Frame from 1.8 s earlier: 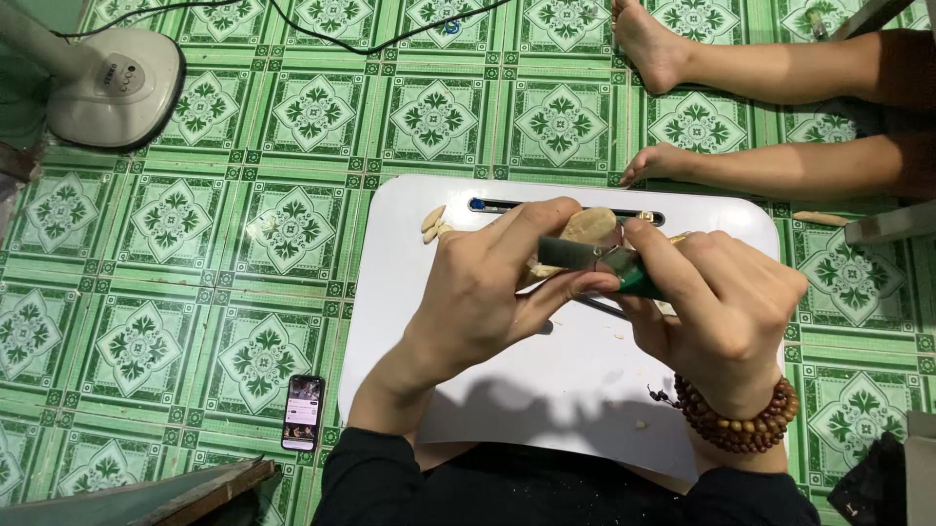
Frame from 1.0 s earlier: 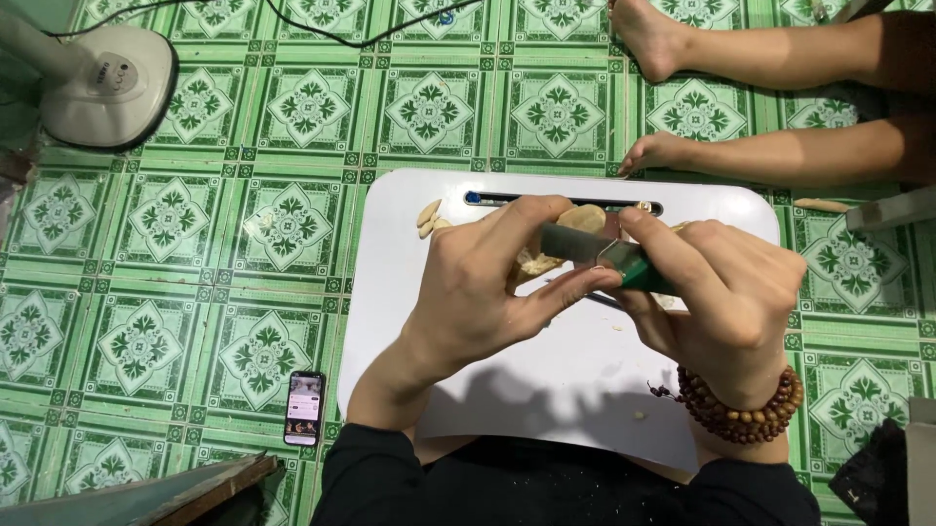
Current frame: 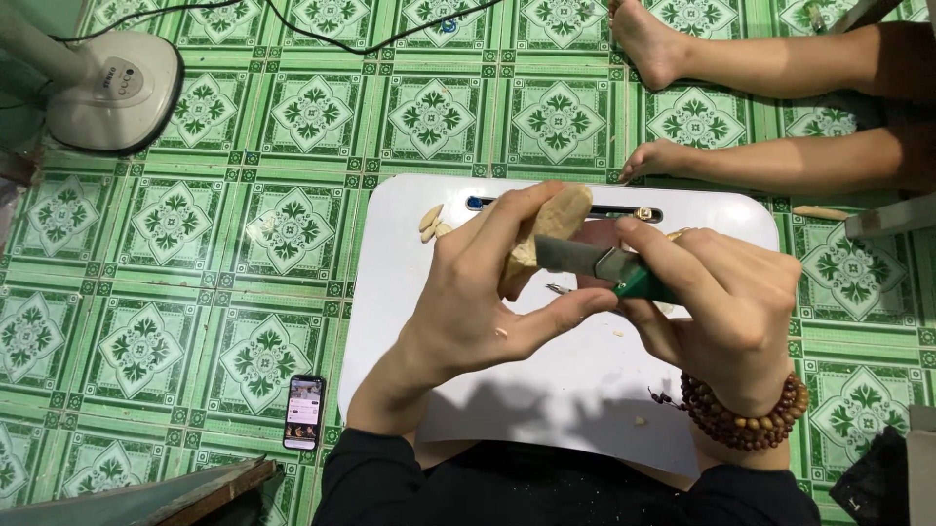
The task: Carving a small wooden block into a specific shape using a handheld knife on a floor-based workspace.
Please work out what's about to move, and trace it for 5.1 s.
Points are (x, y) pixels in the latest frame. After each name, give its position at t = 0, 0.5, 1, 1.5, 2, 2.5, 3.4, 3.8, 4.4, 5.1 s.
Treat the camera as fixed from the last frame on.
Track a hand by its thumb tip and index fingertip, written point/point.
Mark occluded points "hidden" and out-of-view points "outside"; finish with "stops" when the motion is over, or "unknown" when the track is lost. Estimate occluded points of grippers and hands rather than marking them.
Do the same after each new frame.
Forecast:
pale carved wooden block: (550, 228) (563, 228) (570, 216) (562, 223) (561, 220) (559, 242) (562, 243) (556, 241) (558, 237) (559, 245)
left hand: (610, 301)/(568, 194) (604, 290)/(569, 190) (607, 271)/(582, 182) (600, 285)/(568, 192) (604, 286)/(573, 187) (607, 280)/(564, 214) (606, 276)/(578, 209) (606, 280)/(564, 211) (608, 294)/(567, 214) (599, 275)/(576, 208)
right hand: (623, 291)/(630, 221) (605, 296)/(624, 227) (606, 285)/(620, 214) (612, 287)/(618, 219) (603, 288)/(610, 222) (635, 292)/(617, 247) (624, 283)/(610, 265) (625, 284)/(611, 251) (638, 285)/(633, 259) (611, 281)/(603, 248)

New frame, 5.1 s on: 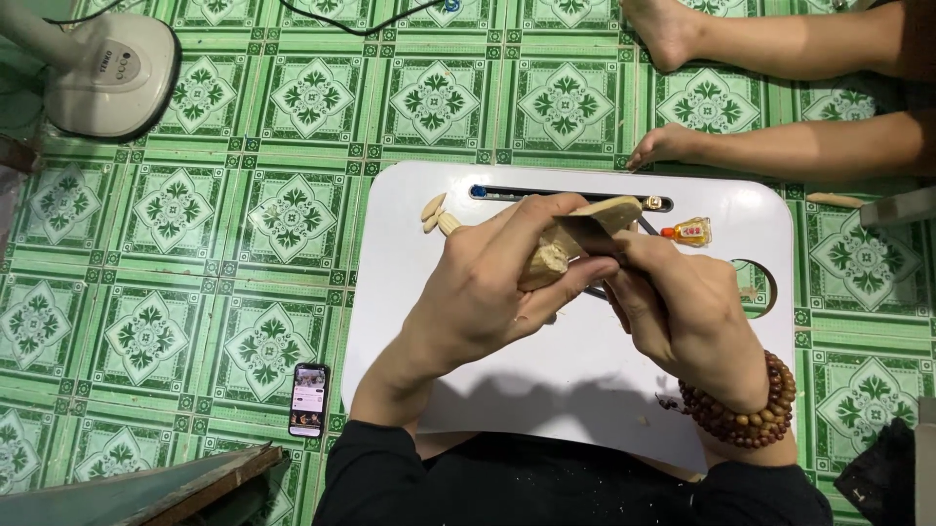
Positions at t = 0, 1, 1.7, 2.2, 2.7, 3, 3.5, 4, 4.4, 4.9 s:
pale carved wooden block: (565, 240) (559, 237) (555, 243) (567, 237) (573, 224) (577, 237) (583, 236) (580, 237) (584, 241) (584, 233)
green-handled utility knife: (611, 248) (597, 249) (606, 247) (653, 259) (600, 262) (611, 264) (606, 280) (606, 284) (604, 273) (598, 268)
left hand: (606, 271)/(583, 201) (604, 275)/(579, 204) (603, 276)/(564, 213) (587, 270)/(578, 199) (606, 285)/(586, 183) (617, 292)/(584, 207) (617, 310)/(608, 178) (606, 312)/(606, 181) (612, 306)/(596, 205) (610, 297)/(593, 195)
right hand: (618, 275)/(610, 241) (609, 279)/(608, 246) (618, 275)/(607, 237) (648, 288)/(638, 212) (596, 269)/(611, 213) (611, 273)/(629, 213) (607, 306)/(610, 229) (594, 298)/(611, 231) (611, 292)/(626, 231) (598, 286)/(610, 227)

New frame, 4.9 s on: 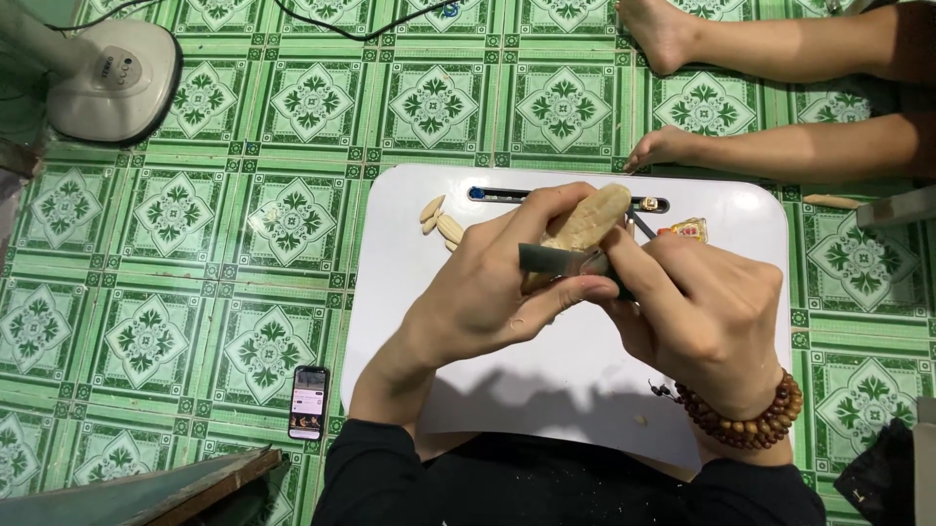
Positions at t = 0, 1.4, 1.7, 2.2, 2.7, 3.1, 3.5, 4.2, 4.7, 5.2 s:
green-handled utility knife: (594, 267) (600, 266) (598, 265) (595, 272) (599, 267) (600, 270) (601, 283) (605, 271) (620, 252) (604, 270)
left hand: (606, 295)/(589, 195) (608, 298)/(591, 198) (609, 296)/(588, 201) (601, 297)/(584, 190) (608, 294)/(588, 186) (608, 297)/(588, 194) (608, 308)/(593, 193) (612, 298)/(593, 183) (617, 279)/(595, 193) (611, 291)/(594, 178)
right hand: (594, 285)/(606, 226) (590, 281)/(610, 224) (591, 279)/(615, 221) (589, 290)/(605, 230) (588, 286)/(606, 221) (606, 286)/(614, 223) (597, 300)/(609, 239) (603, 298)/(614, 222) (618, 282)/(631, 204) (607, 292)/(614, 226)

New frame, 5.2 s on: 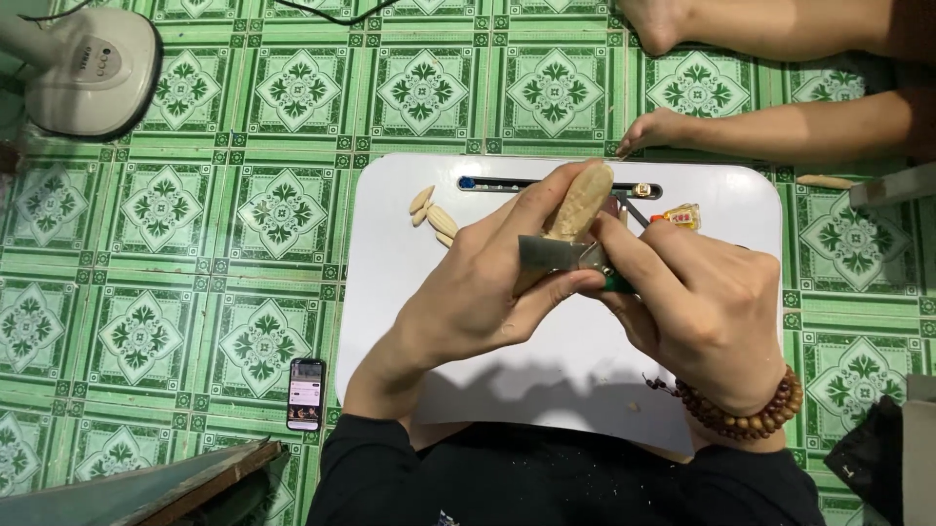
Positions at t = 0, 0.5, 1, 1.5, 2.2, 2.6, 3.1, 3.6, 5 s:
pale carved wooden block: (570, 216) (564, 215) (561, 235) (550, 232) (534, 226) (553, 228) (535, 209) (545, 213) (541, 204)
green-handled utility knife: (591, 260) (600, 250) (601, 268) (605, 260) (587, 259) (603, 255) (579, 239) (590, 248) (608, 238)
left hand: (598, 281)/(579, 167) (600, 271)/(590, 170) (598, 291)/(593, 183) (586, 281)/(587, 184) (573, 282)/(561, 168) (592, 275)/(559, 166) (569, 255)/(539, 156) (587, 262)/(560, 161) (600, 265)/(553, 153)
right hand: (594, 282)/(601, 214) (580, 271)/(605, 206) (602, 288)/(609, 223) (611, 286)/(623, 211) (577, 285)/(592, 207) (599, 281)/(614, 191) (583, 262)/(593, 179) (605, 269)/(604, 184) (618, 264)/(621, 180)

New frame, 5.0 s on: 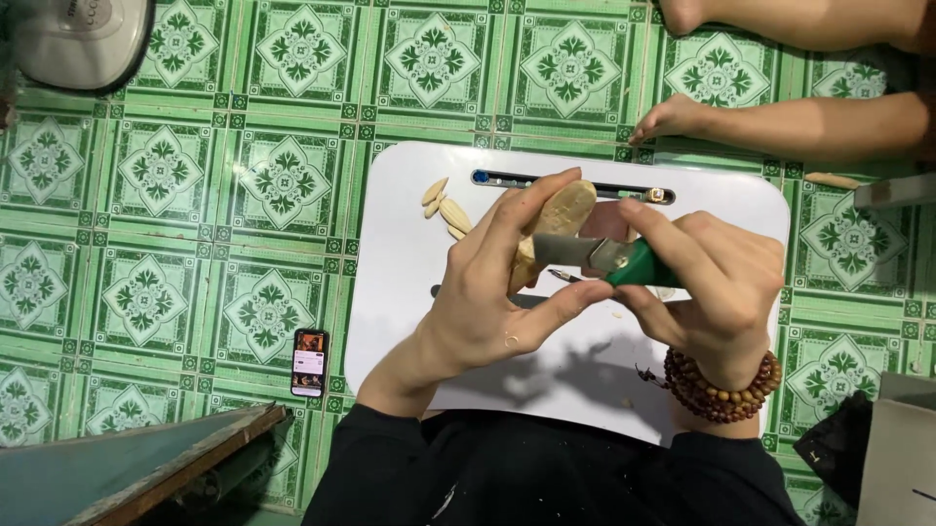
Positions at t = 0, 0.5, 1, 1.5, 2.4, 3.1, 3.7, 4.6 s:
pale carved wooden block: (553, 228) (562, 231) (567, 225) (554, 220) (563, 207) (569, 220) (553, 227) (553, 226)
green-handled utility knife: (613, 259) (605, 259) (606, 259) (651, 241) (600, 251) (604, 260) (593, 262) (588, 258)
left hand: (604, 290)/(568, 179) (593, 272)/(577, 202) (598, 273)/(578, 177) (570, 239)/(569, 180) (571, 261)/(574, 160) (590, 268)/(560, 183) (580, 280)/(557, 193) (582, 272)/(554, 194)
right hand: (621, 287)/(630, 202) (601, 281)/(626, 205) (603, 278)/(633, 205) (644, 277)/(673, 188) (599, 276)/(621, 201) (604, 277)/(631, 203) (596, 284)/(615, 206) (595, 283)/(614, 202)

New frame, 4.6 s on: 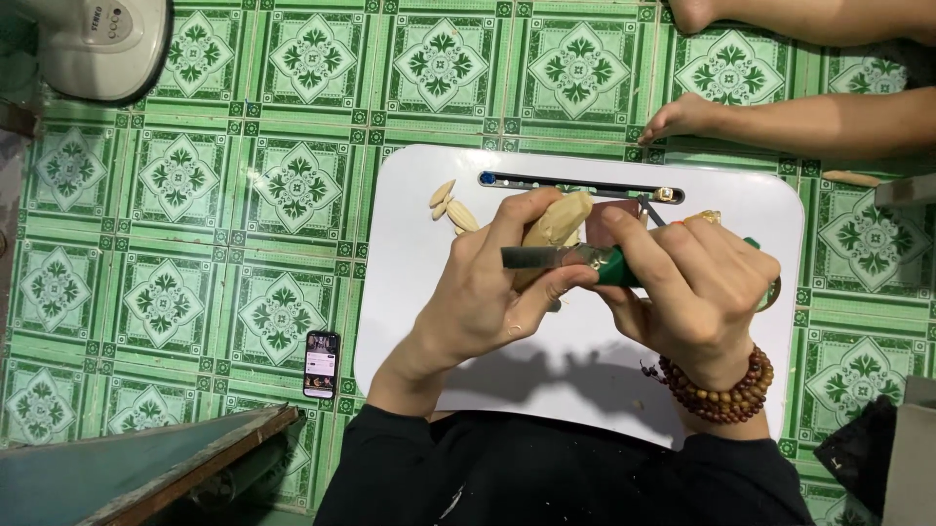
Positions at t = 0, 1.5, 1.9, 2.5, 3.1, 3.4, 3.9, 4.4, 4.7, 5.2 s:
pale carved wooden block: (554, 229) (557, 224) (516, 224) (551, 230) (551, 231) (567, 219) (553, 237) (564, 232) stops
green-handled utility knife: (589, 262) (606, 245) (703, 264) (603, 483) (607, 463) (773, 289) (619, 253) (613, 248) (609, 245) (592, 264)
left hand: (584, 276)/(556, 198) (573, 264)/(562, 202) (558, 248)/(553, 188) (583, 252)/(578, 198) (575, 241)/(583, 195) (548, 224)/(592, 193) (588, 260)/(593, 186) (594, 257)/(595, 191) (591, 252)/(589, 189) (586, 272)/(583, 180)
right hand: (596, 287)/(616, 205) (609, 270)/(628, 191) (659, 280)/(655, 270) outside (804, 514)/(765, 523) (773, 330)/(718, 283) (612, 261)/(611, 227) (606, 263)/(601, 241) (598, 259)/(600, 232) (587, 278)/(579, 251)

